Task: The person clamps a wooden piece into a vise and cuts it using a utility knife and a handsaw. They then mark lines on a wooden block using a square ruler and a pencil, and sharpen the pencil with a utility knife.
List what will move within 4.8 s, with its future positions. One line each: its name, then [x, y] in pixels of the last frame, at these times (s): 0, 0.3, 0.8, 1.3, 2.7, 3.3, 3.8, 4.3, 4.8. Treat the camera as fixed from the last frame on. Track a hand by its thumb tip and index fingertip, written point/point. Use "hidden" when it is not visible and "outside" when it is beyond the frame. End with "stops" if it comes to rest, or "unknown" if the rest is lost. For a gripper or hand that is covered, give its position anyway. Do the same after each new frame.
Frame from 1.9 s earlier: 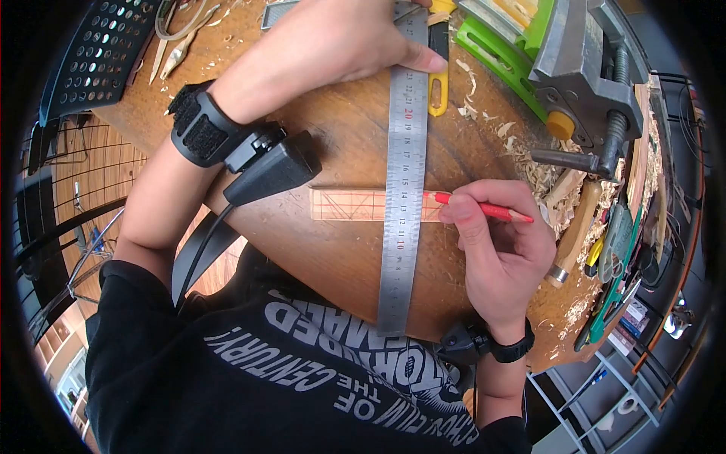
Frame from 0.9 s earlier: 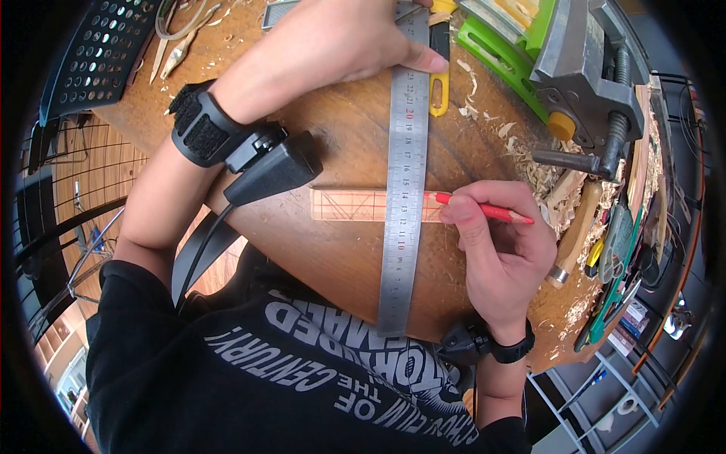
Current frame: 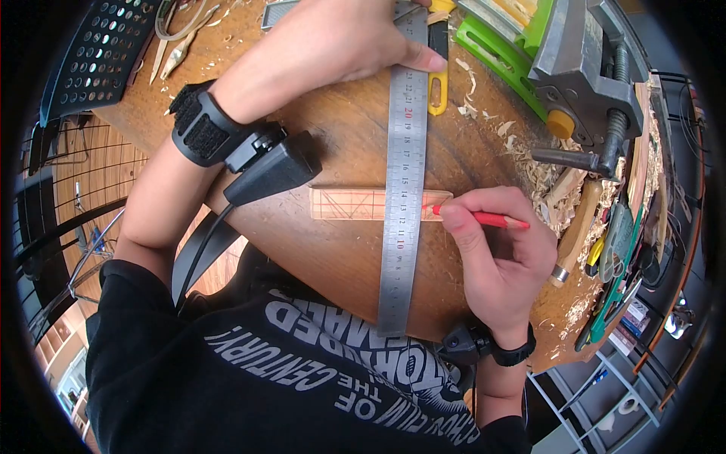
red pencil: [479, 217] [474, 222] [476, 214] [474, 213] [489, 198] [485, 204] [472, 221] [480, 210] [483, 208]
left hand: [429, 56]/[412, 1] [430, 54]/[412, 1] [443, 66]/[425, 2] unknown
right hand: [441, 210]/[457, 205] [436, 214]/[450, 216] [447, 206]/[453, 210] [444, 208]/[451, 208] [452, 199]/[457, 194] [452, 197]/[459, 196] [443, 212]/[452, 212] [451, 201]/[454, 206] [447, 204]/[455, 199]

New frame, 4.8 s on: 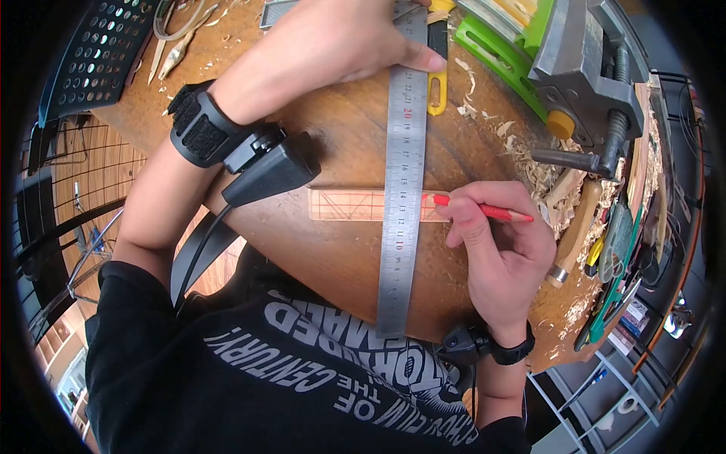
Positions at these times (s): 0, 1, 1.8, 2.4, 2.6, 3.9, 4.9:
left hand: [429, 56]/outside [429, 55]/outside [442, 66]/[425, 0] [438, 64]/[420, 4] [430, 58]/[413, 3] [434, 61]/[419, 5] [435, 61]/[422, 5]

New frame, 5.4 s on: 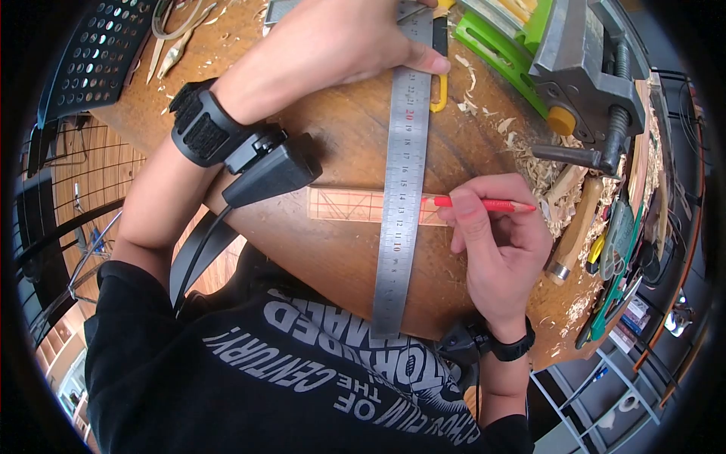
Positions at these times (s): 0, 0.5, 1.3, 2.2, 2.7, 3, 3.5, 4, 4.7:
red pencil: [483, 204] [475, 215] [483, 202] [480, 199] [500, 184] [501, 192] [471, 201] [527, 200] [552, 219]
steel square ruler: hidden hidden [408, 138] [408, 138] [407, 137] [409, 138] [394, 113] [283, 22] [297, 42]
wooden block marked with lines: [377, 207] [377, 207] [377, 207] [377, 207] [377, 207] [377, 207] [355, 202] [420, 156] [425, 155]
right hand: [453, 196]/[455, 196] [445, 208]/[448, 219] [452, 196]/[455, 199] [451, 192]/[452, 199] [484, 178]/[472, 166] [471, 189]/[469, 166] [429, 239]/[444, 191] [463, 216]/[498, 188] [467, 238]/[523, 203]

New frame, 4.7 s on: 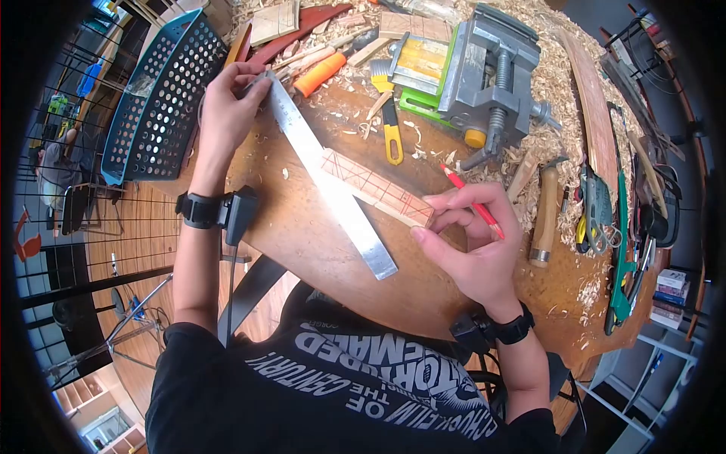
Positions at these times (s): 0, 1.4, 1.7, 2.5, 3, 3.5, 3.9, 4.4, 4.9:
red pencil: [475, 203] [499, 214] [504, 217] [492, 220] [477, 220] [475, 223] [483, 221] [487, 228] [493, 220]
wooden block marked with lines: [377, 188] [426, 123] [421, 133] [407, 152] [411, 166] [409, 165] [412, 175] [416, 187] [439, 193]
left hand: [267, 79]/[261, 72] [391, 47]/[466, 84] [391, 63]/[450, 116] [391, 88]/[438, 133] [406, 101]/[429, 151] [401, 99]/[430, 152] [414, 111]/[450, 138] [420, 124]/[424, 150] [447, 122]/[452, 149]
right hand: [419, 233]/[448, 199] [519, 179]/[484, 200] [489, 179]/[500, 210] [487, 179]/[470, 187] [471, 186]/[458, 210] [476, 189]/[469, 208] [482, 188]/[464, 210] [451, 204]/[449, 209] [444, 210]/[475, 219]

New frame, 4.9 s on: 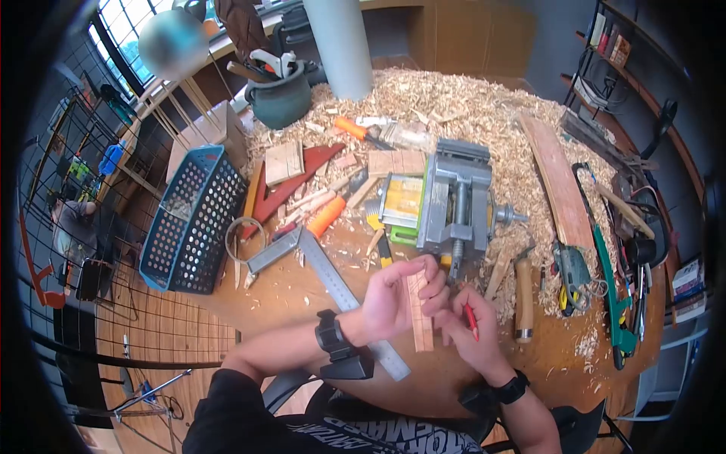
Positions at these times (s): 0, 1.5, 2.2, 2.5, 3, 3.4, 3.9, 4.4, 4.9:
red pencil: [471, 318] [456, 324] [473, 320] [464, 316] [449, 322] stops
left hand: [420, 259]/[425, 278] [411, 336]/[430, 259] [401, 333]/[424, 264] [404, 333]/[424, 268] [405, 332]/[423, 272] [404, 333]/[424, 275] stops
right hand: [430, 318]/[457, 320] [418, 330]/[446, 318] [451, 297]/[442, 303] [460, 295]/[438, 303] [427, 310]/[445, 316] [427, 311]/[444, 320] [427, 312]/[443, 322] [419, 312]/[441, 321] [419, 311]/[440, 318]

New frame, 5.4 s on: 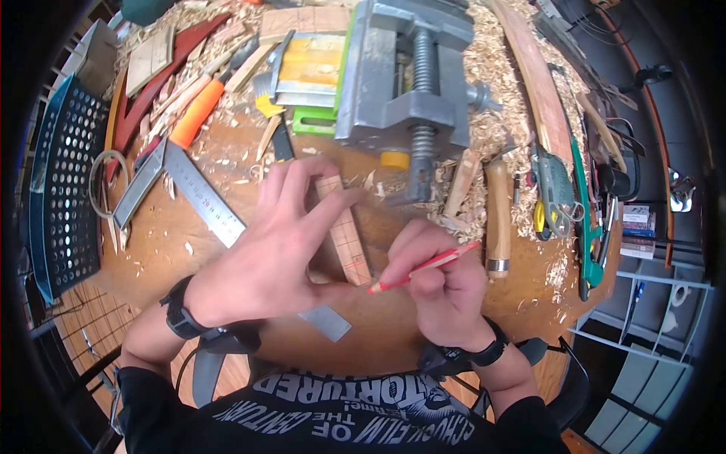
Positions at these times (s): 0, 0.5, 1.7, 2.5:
red pencil: [425, 268] [394, 244] [392, 274] [391, 265]
left hand: [343, 284]/[358, 192] [342, 283]/[362, 194] [330, 272]/[349, 198] [327, 270]/[349, 200]
right hand: [406, 274]/[387, 271] [367, 272]/[367, 243] [350, 254]/[386, 260] [360, 243]/[394, 263]

